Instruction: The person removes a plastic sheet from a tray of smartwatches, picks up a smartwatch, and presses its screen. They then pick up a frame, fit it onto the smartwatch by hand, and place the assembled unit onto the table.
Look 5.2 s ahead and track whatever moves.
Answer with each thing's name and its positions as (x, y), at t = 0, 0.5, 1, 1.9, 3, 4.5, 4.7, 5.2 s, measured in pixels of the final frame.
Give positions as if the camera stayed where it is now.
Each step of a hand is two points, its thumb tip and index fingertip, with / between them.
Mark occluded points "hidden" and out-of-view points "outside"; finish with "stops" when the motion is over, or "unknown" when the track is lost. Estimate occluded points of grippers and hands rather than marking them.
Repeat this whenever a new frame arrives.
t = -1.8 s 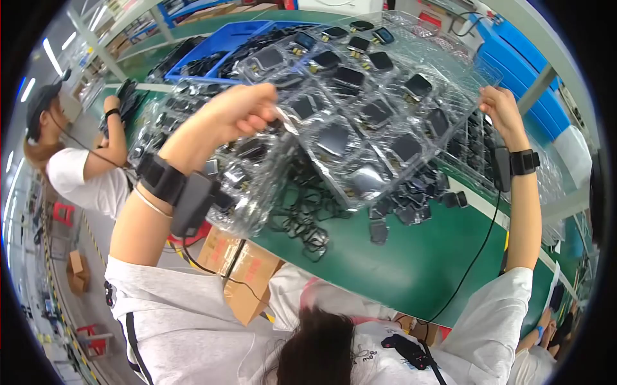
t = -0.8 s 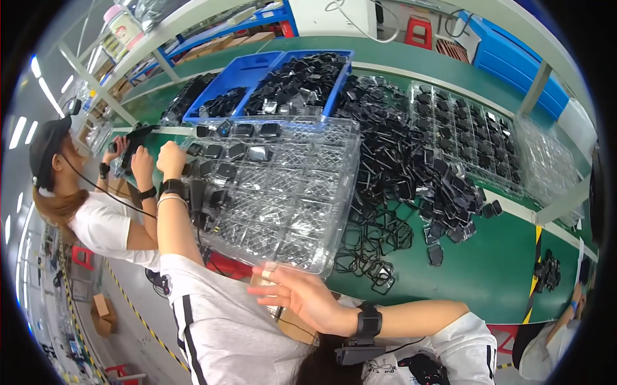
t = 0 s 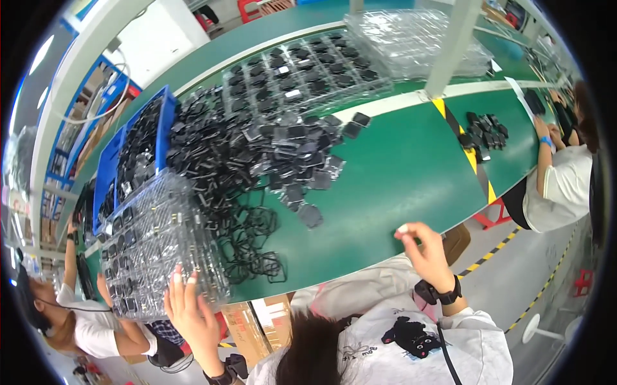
pile of black smartwatches: (484, 135) (484, 135) (481, 137) (409, 175) (384, 176) stops
handful of black smartwatches: hidden hidden hidden hidden (311, 69) (303, 50) (303, 52) (299, 30)
handful of black smartwatches: hidden hidden hidden hidden (342, 44) (317, 44) (313, 46) (331, 36)
left hand: (198, 299)/(192, 277) (216, 275)/(208, 262) (478, 149)/(471, 121) (413, 194)/(392, 156) (320, 86)/(320, 76) (305, 59)/(303, 50) (300, 58)/(303, 48) (296, 42)/(298, 29)
right hand: (402, 241)/(398, 234) (456, 198)/(458, 188) (479, 140)/(481, 120) (405, 187)/(408, 151) (347, 56)/(343, 49) (321, 45)/(314, 41) (318, 48)/(311, 43) (333, 42)/(324, 32)

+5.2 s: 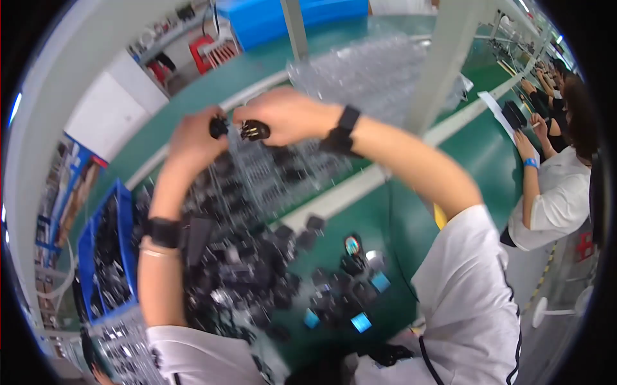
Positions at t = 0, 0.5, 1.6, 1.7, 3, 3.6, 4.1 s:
handful of black smartwatches: (219, 126) (378, 322) (339, 324) (339, 324) hidden hidden hidden
handful of black smartwatches: (255, 130) (403, 272) (386, 261) stops
black square smartwatch: hidden hidden hidden hidden (357, 329) (369, 317) (370, 309)
left hand: (220, 140)/(219, 121) (396, 329)/(395, 312) (346, 316)/(325, 306) (347, 318)/(326, 307) (366, 333)/(347, 317) (376, 316)/(362, 296) (379, 309)/(368, 287)
right hand: (261, 132)/(247, 124) (414, 266)/(403, 273) (402, 313)/(397, 299) (395, 315)/(391, 302) (366, 318)/(366, 311) (379, 301)/(377, 297) (381, 297)/(386, 286)

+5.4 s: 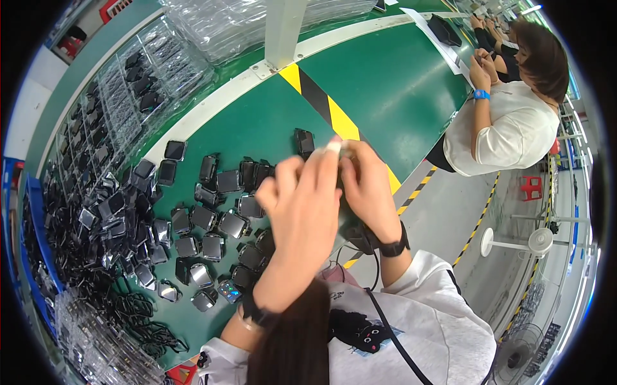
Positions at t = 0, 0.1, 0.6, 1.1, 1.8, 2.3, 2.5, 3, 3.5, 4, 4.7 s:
left hand: (328, 196)/(318, 151) (329, 186)/(326, 141) (327, 183)/(312, 135) (298, 160)/(281, 115) (302, 207)/(292, 163) (291, 203)/(284, 161) (276, 203)/(270, 166) (279, 197)/(267, 164) (261, 191)/(249, 157) (261, 188)/(250, 158) (249, 193)/(226, 157)
right hand: (336, 168)/(342, 165) (333, 164)/(341, 160) (336, 171)/(349, 161) (303, 128)/(314, 128) (322, 173)/(329, 173) (323, 192)/(323, 185) (308, 180)/(306, 175) (286, 178)/(297, 173) (270, 167)/(280, 157) (265, 178)/(274, 168) (244, 179)/(250, 172)

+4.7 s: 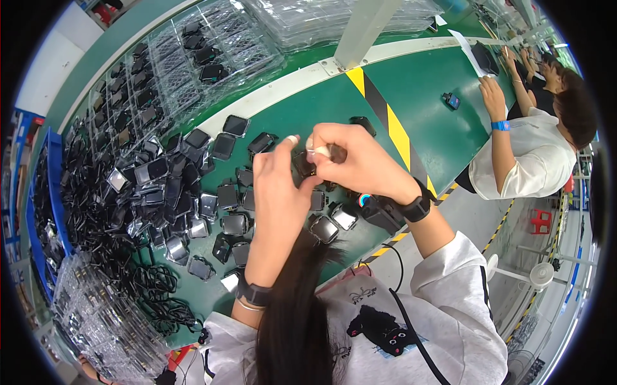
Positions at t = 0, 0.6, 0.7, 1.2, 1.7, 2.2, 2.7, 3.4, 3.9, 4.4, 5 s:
black square smartwatch: (262, 144) (262, 144) (261, 142) (255, 132) (250, 124) (259, 124) (267, 122) (258, 126) stops
left hand: (305, 179)/(292, 139) (284, 181)/(267, 134) (289, 180)/(263, 133) (291, 169)/(258, 128) (252, 137)/(239, 92) (264, 140)/(243, 97) (270, 134)/(246, 95) (267, 178)/(240, 142) (271, 211)/(228, 177) (298, 217)/(271, 178) (297, 212)/(272, 175)
right hand: (311, 163)/(318, 158) (284, 150)/(291, 143) (282, 151)/(288, 145) (281, 152)/(288, 147) (272, 112)/(286, 111) (272, 114)/(281, 111) (263, 110)/(277, 105) (258, 167)/(264, 160) (258, 188)/(259, 181) (307, 191)/(311, 184) (299, 195)/(304, 185)

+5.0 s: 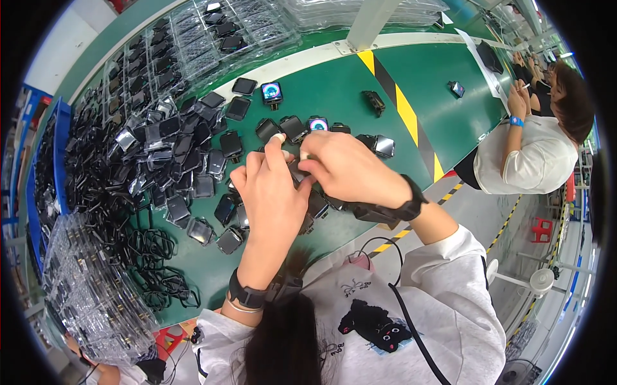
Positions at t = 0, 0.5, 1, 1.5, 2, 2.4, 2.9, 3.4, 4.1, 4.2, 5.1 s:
left hand: (304, 180)/(282, 137) (331, 180)/(308, 129) (327, 177)/(303, 124) (347, 260)/(353, 240) (338, 260)/(342, 247) (346, 264)/(349, 250) (348, 262)/(354, 249) (321, 258)/(315, 248) (247, 243)/(197, 225) (246, 246)/(200, 226) (289, 245)/(276, 217)
right hand: (308, 160)/(313, 150) (332, 160)/(332, 152) (342, 163)/(347, 154) (409, 188)/(402, 184) (389, 205)/(381, 198) (360, 202)/(357, 202) (360, 201)/(359, 203) (438, 187)/(433, 186) (240, 237)/(229, 231) (241, 240)/(232, 235) (294, 225)/(290, 223)

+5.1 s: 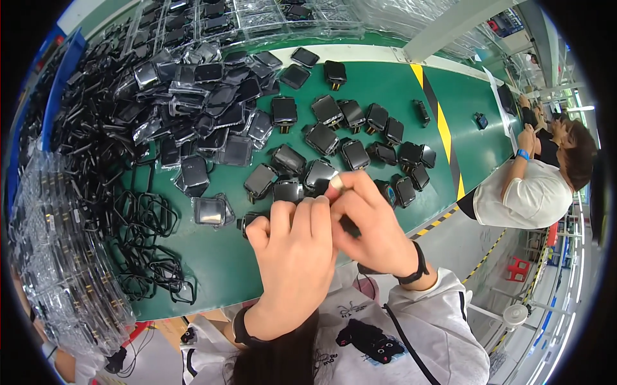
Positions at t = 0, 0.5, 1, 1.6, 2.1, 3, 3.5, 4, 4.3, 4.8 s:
left hand: (322, 241)/(320, 205) (318, 194)/(327, 156) (320, 198)/(313, 157) (292, 180)/(271, 135) (294, 224)/(284, 160) (263, 204)/(235, 157) (268, 198)/(237, 160) (267, 143)/(257, 111) (281, 130)/(276, 96) (270, 229)/(276, 215)
right hand: (336, 218)/(339, 213) (346, 170)/(350, 165) (334, 178)/(344, 179) (293, 160)/(294, 147) (310, 202)/(312, 193) (270, 179)/(289, 170) (269, 177)/(283, 169) (302, 97)/(312, 99) (332, 104)/(338, 104) (417, 209)/(414, 207)

